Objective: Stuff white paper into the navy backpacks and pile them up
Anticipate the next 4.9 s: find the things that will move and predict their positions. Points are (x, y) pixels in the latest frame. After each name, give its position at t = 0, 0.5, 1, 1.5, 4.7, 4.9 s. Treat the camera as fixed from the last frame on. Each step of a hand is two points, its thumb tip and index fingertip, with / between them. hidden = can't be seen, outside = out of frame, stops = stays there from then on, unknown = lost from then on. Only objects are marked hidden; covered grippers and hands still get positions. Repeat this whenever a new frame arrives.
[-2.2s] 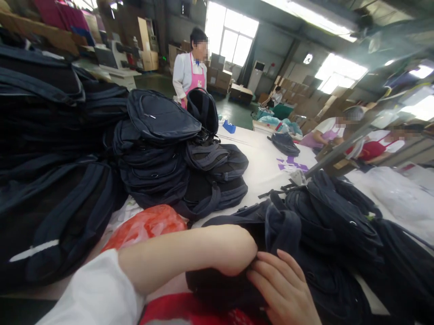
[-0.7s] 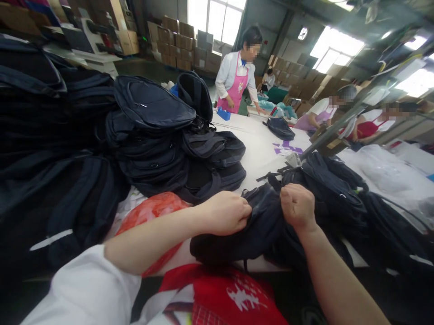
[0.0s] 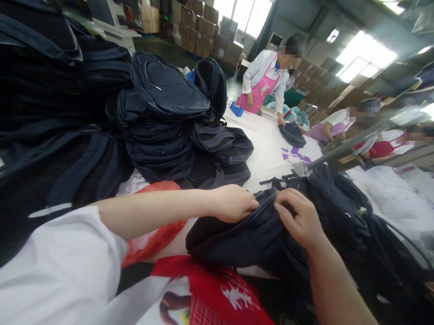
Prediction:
navy backpack: (244, 233) (249, 233) (242, 213) (242, 226) (317, 194) (317, 194)
navy backpack: (165, 172) (165, 172) (165, 172) (165, 172) (170, 178) (184, 202)
left hand: (256, 214)/(250, 215) (240, 210)/(238, 213) (195, 226)/(197, 226) (201, 235)/(201, 237) (261, 207)/(248, 210) (286, 268)/(280, 252)
right hand: (278, 207)/(276, 210) (275, 214)/(278, 213) (277, 197)/(280, 197) (253, 225)/(260, 219) (247, 234)/(244, 229) (223, 231)/(221, 237)

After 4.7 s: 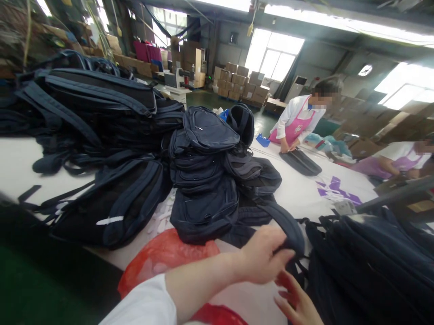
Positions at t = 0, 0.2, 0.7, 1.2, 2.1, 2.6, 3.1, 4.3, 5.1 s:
navy backpack: (205, 209) (212, 235) (238, 235) (292, 271) (317, 298) (324, 274) (300, 293) (295, 307) (305, 322)
red plastic bag of white paper: (166, 262) (166, 262) (168, 239) (169, 230) stops
left hand: (296, 257)/(280, 259) outside unknown
right hand: (278, 290)/(273, 281) (248, 277)/(246, 286) (307, 252)/(297, 255) (396, 244)/(366, 238) outside/(389, 305) (342, 306)/(340, 294) (279, 316)/(281, 318) outside (347, 268)/(352, 273)

